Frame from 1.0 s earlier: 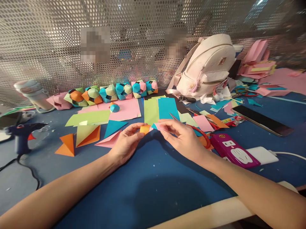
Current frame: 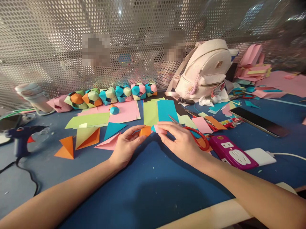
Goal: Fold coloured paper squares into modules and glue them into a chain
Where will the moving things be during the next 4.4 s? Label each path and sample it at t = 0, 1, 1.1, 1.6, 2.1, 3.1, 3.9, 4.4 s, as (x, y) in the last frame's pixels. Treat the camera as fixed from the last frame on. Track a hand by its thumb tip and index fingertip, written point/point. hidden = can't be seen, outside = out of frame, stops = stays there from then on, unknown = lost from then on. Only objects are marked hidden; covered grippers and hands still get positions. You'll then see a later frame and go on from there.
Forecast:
pink and orange folded paper module: (151, 130) (151, 131) (151, 131) (151, 131) (151, 130) (116, 95) (123, 102) (126, 105)
left hand: (146, 137)/(145, 127) (146, 135)/(145, 126) (146, 135)/(145, 126) (146, 136)/(146, 126) (148, 137)/(144, 127) (120, 100)/(115, 90) unknown
right hand: (162, 133)/(156, 130) (159, 134)/(153, 130) (159, 135)/(153, 131) (159, 136)/(153, 133) (161, 135)/(151, 127) (152, 151)/(144, 147) (152, 151)/(145, 151) (152, 152)/(146, 153)

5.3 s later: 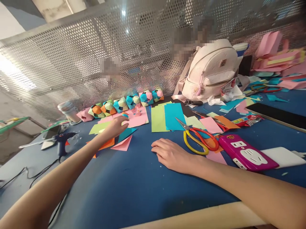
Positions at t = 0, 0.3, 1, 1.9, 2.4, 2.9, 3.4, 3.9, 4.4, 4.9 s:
pink and orange folded paper module: (137, 111) (138, 107) hidden (157, 133) (155, 136) (155, 137) (159, 139) (157, 147) stops
blue and orange folded paper module: (125, 116) (125, 116) (125, 116) (125, 116) (124, 116) (123, 115) (132, 137) (134, 142) (136, 144) (136, 145)
left hand: (128, 123)/(131, 121) (145, 113)/(143, 110) unknown
right hand: (157, 153)/(154, 155) (158, 154)/(154, 155) (156, 150)/(150, 146) (155, 142)/(156, 122) (154, 143)/(153, 127) (153, 140)/(153, 126) (158, 150)/(152, 125) (158, 158)/(148, 134) (157, 159)/(147, 134) (156, 160)/(148, 133)

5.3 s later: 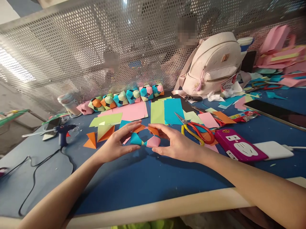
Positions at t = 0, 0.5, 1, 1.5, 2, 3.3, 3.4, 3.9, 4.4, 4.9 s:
blue and orange folded paper module: (137, 136) (140, 135) (141, 135) (139, 137) (139, 137) (142, 142) (142, 141) (142, 139) (142, 138) (141, 141)
left hand: (138, 149)/(141, 124) (141, 147)/(146, 128) (141, 142)/(146, 126) (141, 142)/(142, 126) (141, 140)/(143, 128) (150, 148)/(147, 128) (150, 148)/(146, 127) (145, 143)/(142, 129) (145, 143)/(142, 129) (149, 146)/(149, 130)

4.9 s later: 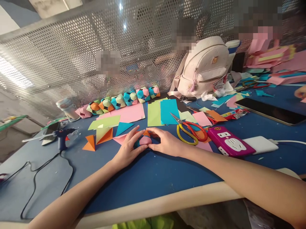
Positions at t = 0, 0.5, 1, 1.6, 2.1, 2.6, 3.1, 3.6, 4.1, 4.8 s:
pink and orange folded paper module: (146, 139) (140, 130) (128, 105) (129, 110) stops
blue and orange folded paper module: (138, 142) (131, 133) (123, 106) (124, 111) stops
creased orange paper square: (107, 135) (107, 135) (107, 135) (107, 135) (107, 135) (106, 139) (128, 147) (152, 144) (151, 146) (149, 144)
left hand: (146, 146)/(145, 131) (140, 133)/(141, 123) (130, 105)/(129, 102) (123, 102)/(123, 100) (113, 135)/(111, 126) (104, 136)/(106, 135) (130, 142)/(131, 142) (134, 136)/(136, 138) (144, 148)/(142, 151) (143, 147)/(144, 152)
right hand: (149, 145)/(145, 130) (154, 138)/(149, 126) (153, 142)/(146, 131) (153, 143)/(146, 134) (153, 145)/(146, 137) (154, 145)/(147, 137) (144, 143)/(143, 140) (154, 140)/(149, 135) (153, 141)/(151, 139) (152, 142)/(153, 144)

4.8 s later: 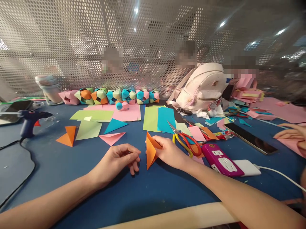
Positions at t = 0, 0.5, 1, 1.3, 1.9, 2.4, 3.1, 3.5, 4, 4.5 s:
creased orange paper square: (152, 149) (151, 150) (155, 145) (147, 151) (145, 154) (143, 159) (143, 161) (140, 161) (142, 162) (142, 162)
left hand: (139, 151)/(138, 157) (135, 145)/(133, 152) (147, 162)/(140, 136) (141, 152)/(140, 135) (143, 152)/(143, 149) (133, 150)/(137, 152) (130, 152)/(133, 154) stops
right hand: (148, 147)/(149, 149) (148, 148)/(147, 149) (151, 143)/(148, 139) (148, 148)/(146, 143) (147, 149)/(146, 147) (148, 152)/(151, 155) (149, 152)/(146, 157) (149, 157)/(142, 161) (150, 159)/(145, 163) (151, 159)/(146, 164)

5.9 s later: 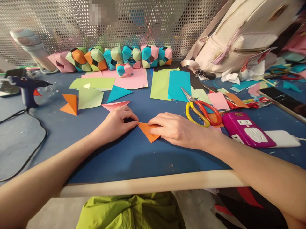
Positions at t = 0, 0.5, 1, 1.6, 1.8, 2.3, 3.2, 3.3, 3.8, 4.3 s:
left hand: (139, 121)/(139, 124) (139, 122)/(139, 124) (148, 138)/(152, 140) (151, 139)/(153, 143) (151, 139)/(152, 143) (149, 139)/(151, 144) (145, 139)/(154, 142) (146, 141)/(151, 143) (145, 142)/(151, 143) (144, 146)/(150, 146)

